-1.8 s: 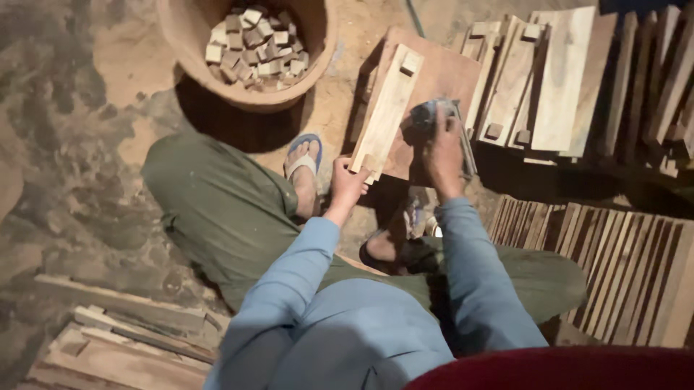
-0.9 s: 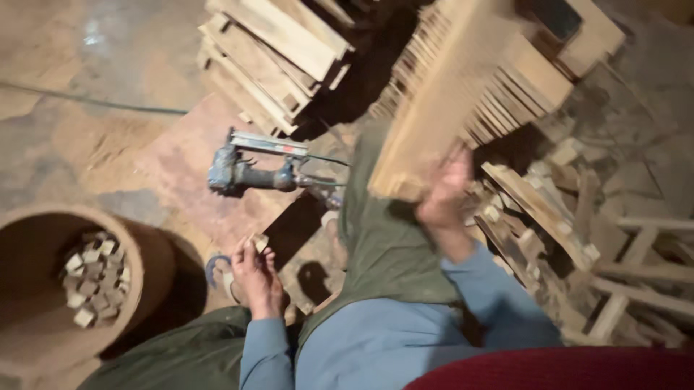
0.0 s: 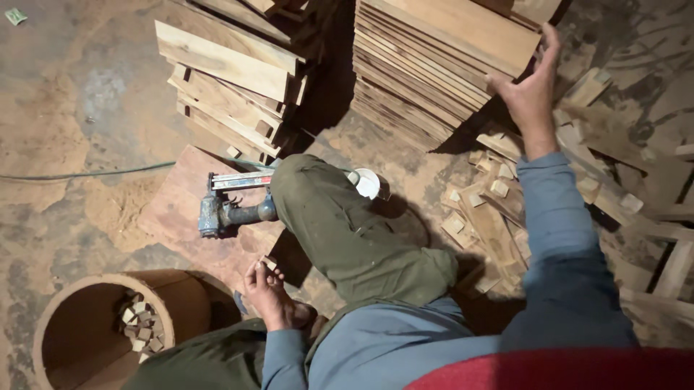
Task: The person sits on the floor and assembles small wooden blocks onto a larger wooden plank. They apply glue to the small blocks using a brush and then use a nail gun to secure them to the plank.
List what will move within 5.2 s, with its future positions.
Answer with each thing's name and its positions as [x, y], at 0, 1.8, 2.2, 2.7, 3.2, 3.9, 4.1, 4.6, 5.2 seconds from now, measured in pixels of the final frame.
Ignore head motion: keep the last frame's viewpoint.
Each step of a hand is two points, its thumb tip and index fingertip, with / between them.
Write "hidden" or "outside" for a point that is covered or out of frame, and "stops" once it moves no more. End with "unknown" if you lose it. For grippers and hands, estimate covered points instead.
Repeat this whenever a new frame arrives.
black smartphone: hidden hidden outside [446, 5] outside outside outside outside outside
small wooden block: [268, 264] [250, 253] [250, 251] [254, 249] [255, 247] [261, 243] [260, 243] [262, 247] [249, 261]
left hand: [258, 264]/[258, 262] [237, 250]/[243, 246] [237, 246]/[243, 241] [242, 243]/[247, 239] [242, 244]/[247, 240] [247, 240]/[252, 236] [248, 239]/[253, 234] [248, 242]/[253, 237] [235, 256]/[240, 253]

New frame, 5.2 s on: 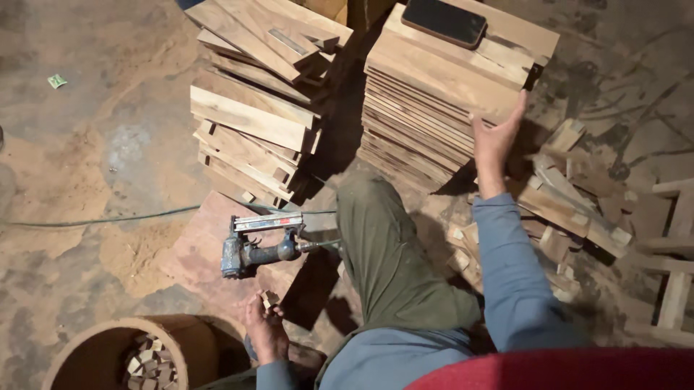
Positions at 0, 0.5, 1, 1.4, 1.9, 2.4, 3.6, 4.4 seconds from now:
bunch of plain light wooden planks: [445, 76] [445, 76] [424, 77] [418, 80] [354, 96] [155, 234] [235, 308] [229, 302]
small wooden block: [268, 301] [265, 295] [259, 295] [258, 295] [247, 296] [159, 364] hidden hidden
left hand: [256, 296]/[260, 293] [253, 293]/[257, 289] [247, 294]/[252, 288] [245, 293]/[250, 286] [237, 295]/[241, 287] [151, 373]/[154, 357] [235, 303]/[237, 301] [232, 301]/[214, 303]
right hand: [471, 116]/[525, 89] [463, 126]/[492, 73] [462, 128]/[484, 73] [460, 132]/[471, 77] [408, 149]/[405, 102] [190, 235]/[168, 256] [294, 332]/[275, 287] [283, 324]/[262, 294]

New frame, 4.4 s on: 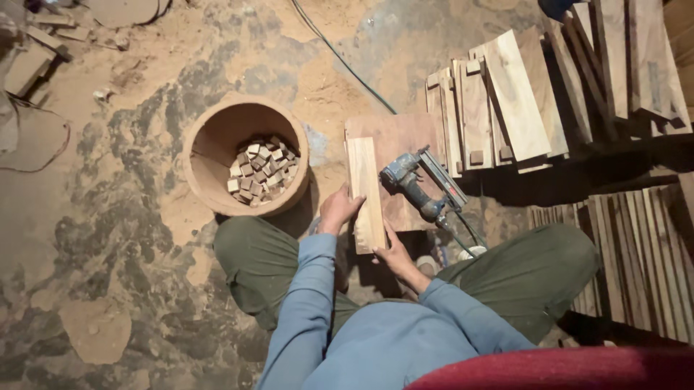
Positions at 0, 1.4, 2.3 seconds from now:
small wooden block: hidden [383, 232] [364, 212]
left hand: [365, 196]/[350, 182] [370, 253]/[360, 226] [307, 329]/[278, 306]
right hand: [373, 248]/[382, 215] [382, 238]/[382, 226] [520, 240]/[549, 228]

